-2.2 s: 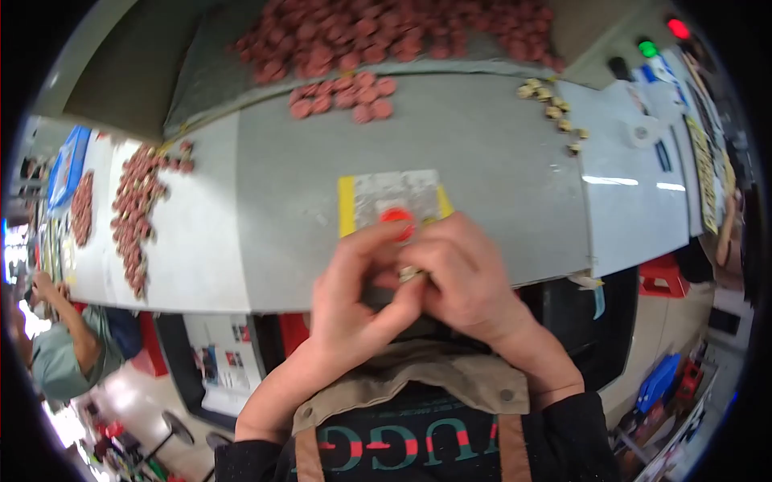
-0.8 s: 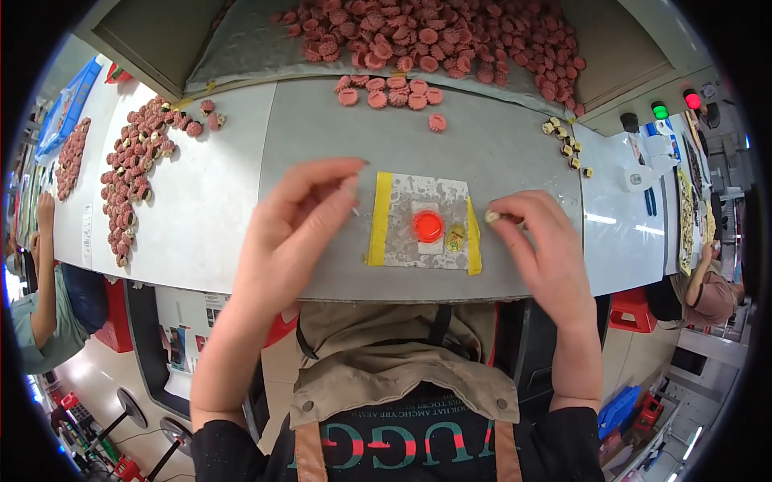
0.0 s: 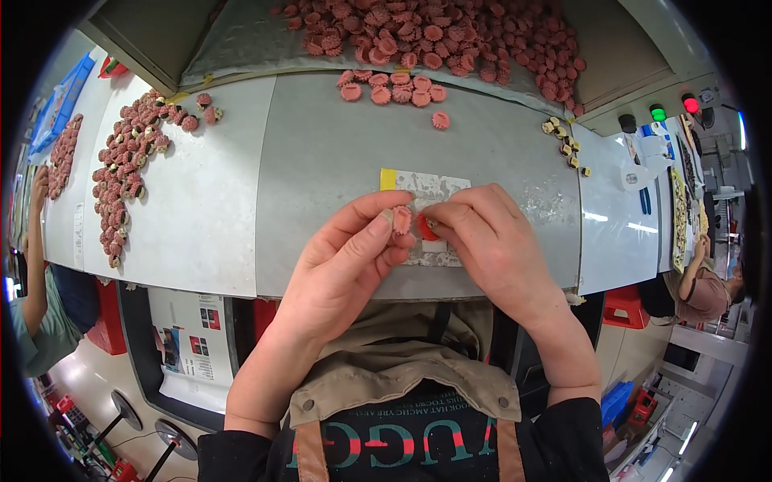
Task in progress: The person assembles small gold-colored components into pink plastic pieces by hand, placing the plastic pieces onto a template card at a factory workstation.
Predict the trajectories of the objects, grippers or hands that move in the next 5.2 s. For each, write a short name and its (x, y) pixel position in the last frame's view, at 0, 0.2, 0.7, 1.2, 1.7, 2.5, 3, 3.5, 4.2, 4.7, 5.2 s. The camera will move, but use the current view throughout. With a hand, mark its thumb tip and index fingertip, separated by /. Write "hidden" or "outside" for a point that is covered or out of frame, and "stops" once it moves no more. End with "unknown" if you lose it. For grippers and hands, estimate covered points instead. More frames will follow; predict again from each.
small gold-colored component: (432, 223) (447, 218) (437, 231) (478, 274) (480, 281) hidden hidden hidden hidden hidden hidden
pink plastic cap: (402, 221) (405, 219) (413, 222) (437, 268) hidden hidden hidden (187, 136) stops
small gold-colored component: hidden hidden hidden hidden hidden hidden hidden (518, 204) (412, 236) (421, 230) (422, 230)
pink plastic cap: (351, 92) (351, 92) (351, 92) (351, 92) (351, 92) hidden hidden (408, 216) (388, 224) (391, 216) (402, 225)
left hand: (378, 219)/(400, 193) (381, 218)/(404, 195) (408, 241)/(414, 209) (452, 285)/(438, 206) (451, 293)/(445, 233) (345, 111)/(344, 92) (324, 143)/(332, 121) (388, 207)/(416, 188) (344, 221)/(376, 192) (348, 214)/(379, 187) (370, 225)/(393, 201)
right hand: (450, 230)/(441, 213) (455, 233)/(453, 212) (430, 245)/(438, 219) (431, 286)/(452, 256) (442, 284)/(465, 264) (574, 186)/(576, 175) (521, 216)/(516, 199) (524, 218)/(524, 194) (429, 245)/(419, 226) (440, 242)/(431, 223) (437, 241)/(438, 212)

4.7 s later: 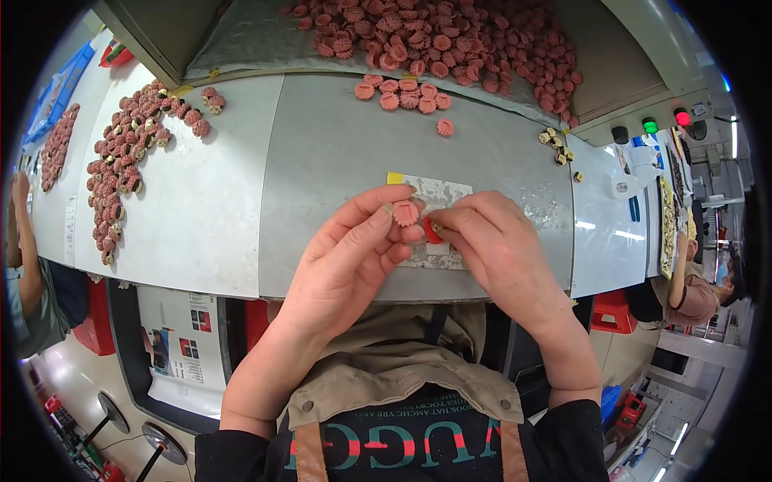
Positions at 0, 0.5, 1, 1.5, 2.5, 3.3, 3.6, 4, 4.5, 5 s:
small gold-colored component: (437, 227) (446, 225) (449, 235) (463, 263) hidden hidden hidden hidden hidden hidden
pink plastic cap: (405, 213) (414, 222) (425, 227) (432, 260) (200, 131) stops
small gold-colored component: hidden hidden hidden hidden (570, 167) (507, 197) (447, 232) (446, 228) (446, 221) (445, 236)
pink plastic cap: (445, 128) (445, 128) (445, 128) (445, 128) (445, 128) (388, 208) (399, 210) (401, 213) (411, 214) (421, 235)
left hand: (379, 208)/(404, 185) (399, 218)/(416, 198) (427, 239)/(436, 214) (455, 276)/(455, 218) (426, 136)/(434, 112) (403, 208)/(406, 187) (402, 215)/(407, 188) (393, 212)/(404, 188) (398, 210)/(419, 194) (428, 238)/(420, 189)
right hand: (453, 237)/(446, 220) (458, 235)/(461, 209) (446, 246)/(461, 226) (444, 263)/(466, 239) (571, 175)/(576, 165) (517, 207)/(515, 191) (465, 239)/(461, 221) (456, 245)/(444, 227) (454, 234)/(456, 211) (432, 248)/(449, 212)

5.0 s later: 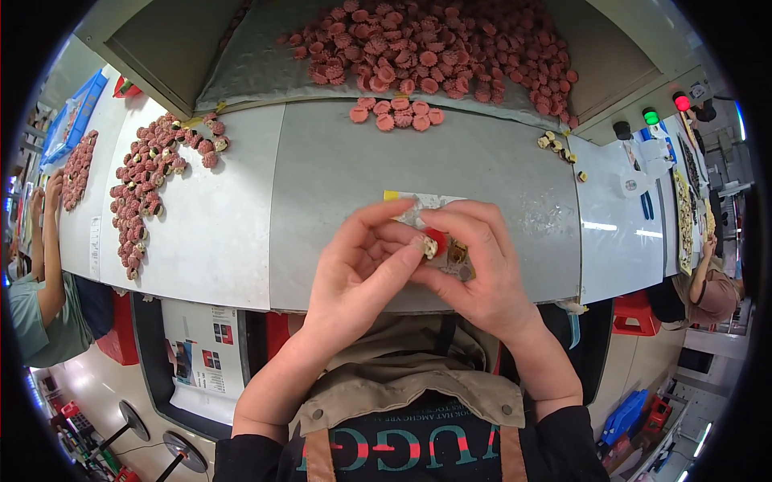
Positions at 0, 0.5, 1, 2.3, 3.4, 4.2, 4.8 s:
small gold-colored component: (429, 247) (444, 265) (446, 271) (445, 279) hidden hidden hidden
pink plastic cap: (418, 246) (428, 265) (428, 261) hidden hidden hidden hidden
small gold-colored component: hidden hidden hidden hidden (571, 153) (514, 217) (520, 215)
left hand: (412, 250)/(405, 203) (445, 279)/(431, 216) (446, 280)/(426, 214) (447, 290)/(440, 234) (403, 129)/(404, 107) (372, 183)/(372, 161) (335, 171)/(356, 146)
right hand: (419, 259)/(430, 223) (429, 267)/(442, 249) (429, 272)/(453, 250) (433, 281)/(452, 270) (573, 162)/(576, 150) (525, 227)/(519, 212) (529, 225)/(528, 204)

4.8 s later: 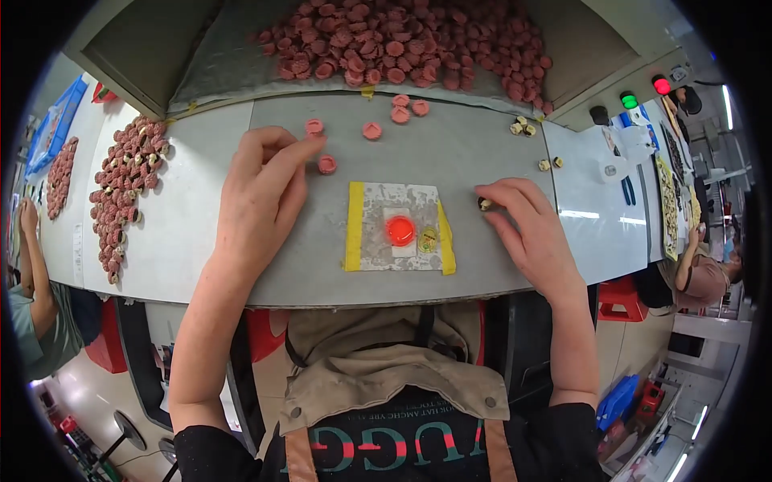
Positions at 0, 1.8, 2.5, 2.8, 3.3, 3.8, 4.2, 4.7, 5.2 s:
small gold-colored component: (485, 204) (425, 230) (400, 234) (420, 262) (428, 271) (281, 233) hidden hidden hidden
pink plastic cap: hidden (386, 233) (398, 230) (402, 247) (408, 272) (267, 193) (175, 140) stops
left hand: (297, 169)/(315, 144) (356, 237)/(373, 210) (382, 248)/(386, 217) (404, 261)/(395, 216) (426, 281)/(418, 225) (286, 247)/(273, 220) (283, 207)/(241, 149) (366, 149)/(332, 89) (336, 120)/(340, 103)
right hand: (494, 213)/(493, 193) (430, 236)/(423, 216) (400, 249)/(405, 224) (393, 273)/(401, 243) (405, 273)/(423, 256) (392, 279)/(403, 241) (542, 195)/(555, 172) (541, 187)/(549, 170) (566, 179)/(562, 190)

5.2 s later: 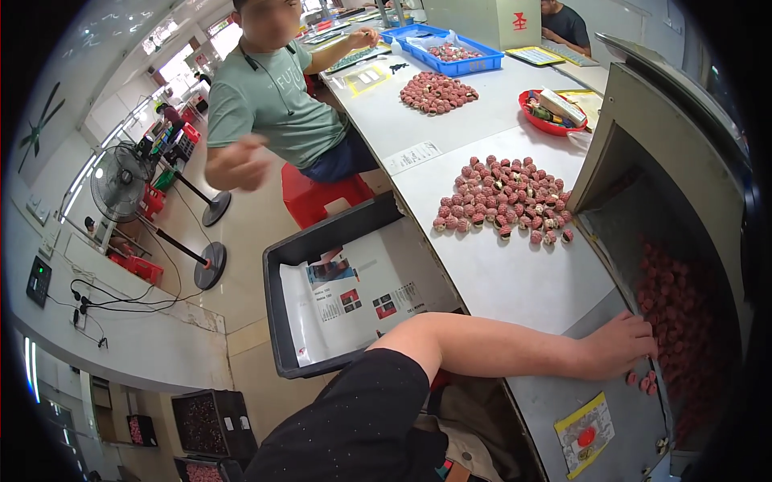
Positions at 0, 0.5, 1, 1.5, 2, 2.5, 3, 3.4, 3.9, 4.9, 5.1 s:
small gold-colored component: (642, 469) (642, 469) (642, 469) (642, 469) (642, 469) (642, 469) (642, 469) (642, 469) (642, 469) (622, 453) (620, 452)
pink plastic cap: (593, 364) (593, 364) (593, 364) (593, 364) (593, 364) (593, 364) (593, 364) (601, 352) (611, 336) (615, 349) (615, 349)
left hand: (633, 361)/(644, 360) (632, 363)/(652, 355) (625, 341)/(638, 342) (629, 338)/(639, 336) (629, 338)/(640, 338) (634, 343)/(644, 342) (630, 344)/(641, 343) (611, 379)/(626, 377) (612, 356)/(625, 346) (600, 359)/(611, 356) (599, 363)/(609, 362)

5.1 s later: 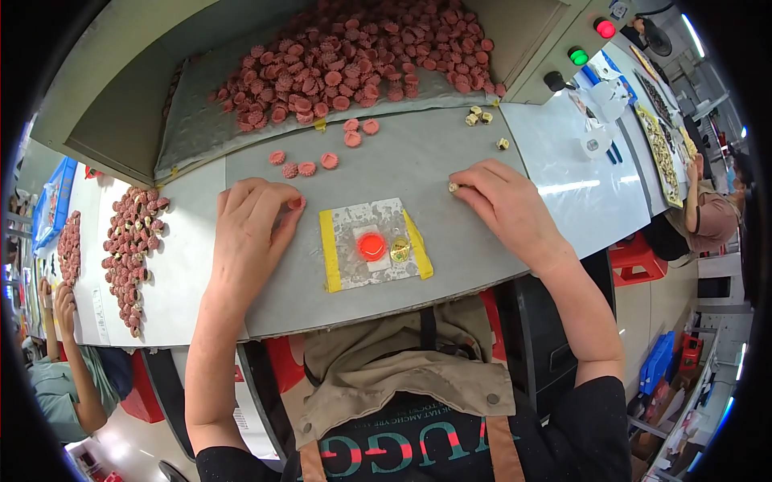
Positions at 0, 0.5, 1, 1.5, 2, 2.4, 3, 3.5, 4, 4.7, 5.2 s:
small gold-colored component: (454, 187) (403, 235) (371, 248) (371, 246) (347, 250) (392, 285) (387, 293) (178, 231) hidden hidden hidden
pink plastic cap: (294, 202) (320, 238) (317, 255) (322, 252) (328, 250) (351, 266) (380, 287) hidden hidden hidden hidden
small gold-colored component: (503, 143) (503, 143) (503, 143) (503, 143) (503, 143) (503, 143) (503, 143) (503, 143) (500, 143) (438, 187) (430, 181)
pink plastic cap: hidden (245, 246) (245, 246) (245, 246) (245, 246) (245, 246) (245, 246) (245, 246) (280, 249) (342, 252) (326, 251)
left hand: (292, 212)/(293, 200) (307, 245)/(318, 217) (295, 259)/(313, 232) (301, 256)/(319, 234) (325, 269)/(320, 248) (372, 285)/(354, 238) (393, 301)/(371, 248) (184, 237)/(170, 221) (287, 252)/(290, 241) (342, 264)/(333, 238) (317, 262)/(323, 230)
right hand: (465, 199)/(461, 180) (414, 239)/(406, 224) (385, 254)/(370, 241) (375, 258)/(365, 239) (347, 264)/(343, 242) (367, 298)/(369, 265) (380, 299)/(380, 276) (497, 228)/(496, 215) (506, 152)/(503, 137) (443, 192)/(441, 181) (441, 176)/(440, 160)

